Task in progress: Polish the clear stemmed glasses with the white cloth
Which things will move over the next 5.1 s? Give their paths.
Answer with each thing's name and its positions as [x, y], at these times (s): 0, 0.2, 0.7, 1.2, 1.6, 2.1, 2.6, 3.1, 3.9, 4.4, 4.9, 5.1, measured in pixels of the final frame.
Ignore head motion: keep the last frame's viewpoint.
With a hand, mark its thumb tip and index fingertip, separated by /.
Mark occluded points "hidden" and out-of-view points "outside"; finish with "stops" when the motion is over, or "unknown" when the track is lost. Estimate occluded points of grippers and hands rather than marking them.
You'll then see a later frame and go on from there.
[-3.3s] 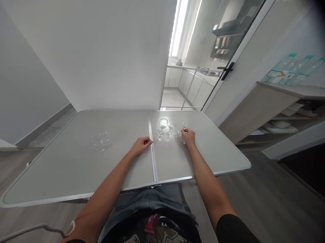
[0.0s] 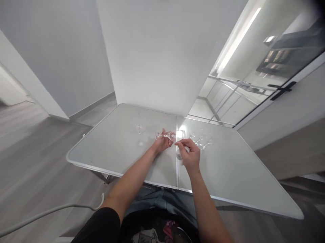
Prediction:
clear stemmed glass: hidden [173, 138] [171, 139] [174, 139] [182, 142] [183, 142] [183, 141] [184, 142] [186, 144] [184, 147] [185, 151] [186, 152]
white cloth: [180, 155] [189, 157] [185, 158] [187, 160] [192, 158] [191, 158] [199, 153] [204, 156] [205, 145] [190, 146] [189, 152] [191, 154]
right hand: [178, 143]/[178, 144] [191, 145]/[190, 147] [186, 144]/[185, 146] [187, 146]/[185, 147] [192, 145]/[192, 148] [191, 145]/[190, 146] [205, 148]/[201, 146] [210, 151]/[206, 149] [216, 150]/[212, 151] [190, 154]/[195, 135] [199, 162]/[184, 156] [198, 161]/[188, 148]

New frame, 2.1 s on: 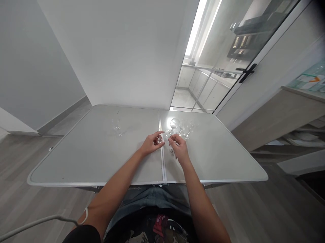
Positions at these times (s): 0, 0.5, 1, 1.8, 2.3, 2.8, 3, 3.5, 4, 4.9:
clear stemmed glass: [164, 136] [164, 135] [165, 136] [167, 138] [166, 142] [167, 146] [168, 146] [167, 147] [168, 145] [169, 144]
white cloth: [173, 151] [179, 145] [184, 147] [184, 136] [171, 139] [171, 145] [173, 147] [172, 148] [171, 144] [173, 143]
left hand: [164, 143]/[165, 133] [162, 141]/[162, 130] [162, 141]/[162, 131] [164, 144]/[165, 133] [163, 146]/[165, 135] [167, 154]/[169, 143] [167, 152]/[168, 143] [168, 155]/[169, 144] [167, 152]/[167, 142] [169, 151]/[168, 145]
right hand: [171, 138]/[171, 140] [184, 139]/[180, 137] [189, 141]/[186, 139] [194, 138]/[192, 140] [172, 148]/[175, 128] [182, 153]/[166, 151] [181, 152]/[169, 141] [178, 152]/[179, 151] [177, 149]/[172, 137] [181, 151]/[170, 152]

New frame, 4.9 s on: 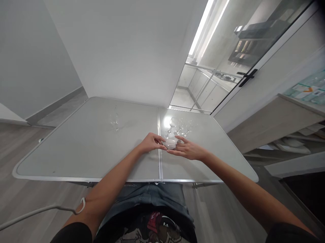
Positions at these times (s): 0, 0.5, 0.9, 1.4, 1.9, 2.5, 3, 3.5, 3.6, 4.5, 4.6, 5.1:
white cloth: [172, 142] [173, 143] [171, 146] [172, 144] [172, 146] [171, 148] [182, 139] [174, 144] [175, 144] [175, 140] [176, 139] [168, 141]
left hand: [167, 150]/[166, 144] [167, 150]/[167, 142] [167, 154]/[167, 147] [168, 152]/[167, 143] [168, 153]/[168, 146] [166, 149]/[167, 147] [166, 146]/[165, 140] [167, 146]/[166, 139] [167, 146]/[166, 139] [166, 143]/[166, 137] [165, 141]/[164, 140] [164, 144]/[159, 146]
right hand: [179, 150]/[168, 150] [177, 147]/[174, 133] [180, 154]/[167, 155] [176, 149]/[170, 138] [177, 149]/[173, 140] [178, 154]/[171, 144] [190, 136]/[189, 133] [174, 144]/[177, 138] [173, 144]/[176, 136] [176, 135]/[177, 131] [179, 133]/[179, 130] [167, 144]/[165, 138]

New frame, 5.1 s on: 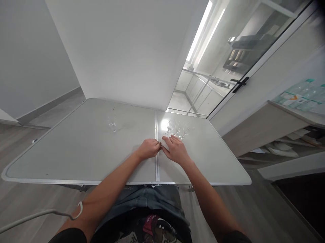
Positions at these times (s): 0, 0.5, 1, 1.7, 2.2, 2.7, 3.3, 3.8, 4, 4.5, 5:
clear stemmed glass: [164, 144] [166, 141] [160, 140] [168, 141] [159, 142] [167, 143] [158, 137] [162, 141] [167, 143] [162, 132] [154, 128]
white cloth: [166, 143] [173, 143] [162, 133] [175, 139] [159, 140] [172, 142] [160, 138] [163, 140] [163, 138] [164, 133] [156, 136]
left hand: [162, 146]/[157, 148] [162, 142]/[160, 141] [158, 140]/[158, 144] [164, 145]/[162, 143] [158, 144]/[157, 147] [164, 148]/[161, 146] [152, 136]/[153, 140] [160, 144]/[158, 145] [163, 149]/[161, 148] [157, 136]/[156, 141] [152, 138]/[153, 142]
right hand: [165, 146]/[163, 140] [174, 133]/[170, 136] [161, 139]/[160, 131] [176, 129]/[168, 134] [159, 141]/[158, 136] [167, 134]/[168, 140] [162, 135]/[164, 126] [159, 136]/[161, 139] unknown

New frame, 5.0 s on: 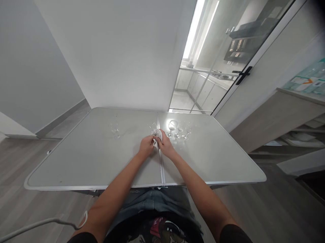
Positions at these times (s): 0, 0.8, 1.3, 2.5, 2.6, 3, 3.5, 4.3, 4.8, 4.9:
white cloth: [157, 138] [157, 143] [160, 145] [159, 144] [158, 142] [161, 145] stops
left hand: [154, 141]/[155, 144] [154, 135]/[154, 128] [153, 137]/[155, 130] [153, 137]/[153, 130] stops
right hand: [157, 137]/[157, 131] [155, 143]/[155, 137] [158, 142]/[156, 143] [157, 142]/[157, 142] [155, 144]/[157, 140] [159, 139]/[156, 143] [158, 140]/[155, 143] stops

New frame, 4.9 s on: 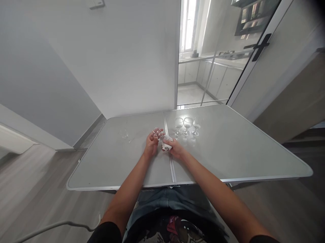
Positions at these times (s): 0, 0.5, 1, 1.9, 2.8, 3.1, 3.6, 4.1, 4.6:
clear stemmed glass: [158, 136] [156, 135] [151, 133] [151, 138] [148, 137] [148, 138] [151, 139] [159, 136] [159, 136]
white cloth: [167, 144] [166, 142] [173, 136] [167, 138] [162, 141] [164, 142] [162, 142] [168, 141] [166, 143]
left hand: [157, 138]/[158, 129] [153, 137]/[155, 128] [149, 133]/[145, 127] [161, 135]/[159, 133] [157, 134]/[155, 133] [157, 134]/[156, 134] [162, 137]/[160, 136] [164, 139]/[159, 131] [161, 139]/[159, 130]
right hand: [163, 141]/[163, 141] [166, 136]/[166, 137] [171, 137]/[173, 131] [165, 140]/[164, 130] [164, 146]/[161, 131] [164, 145]/[161, 130] [166, 142]/[159, 133] [169, 140]/[165, 136] [164, 142]/[162, 139]

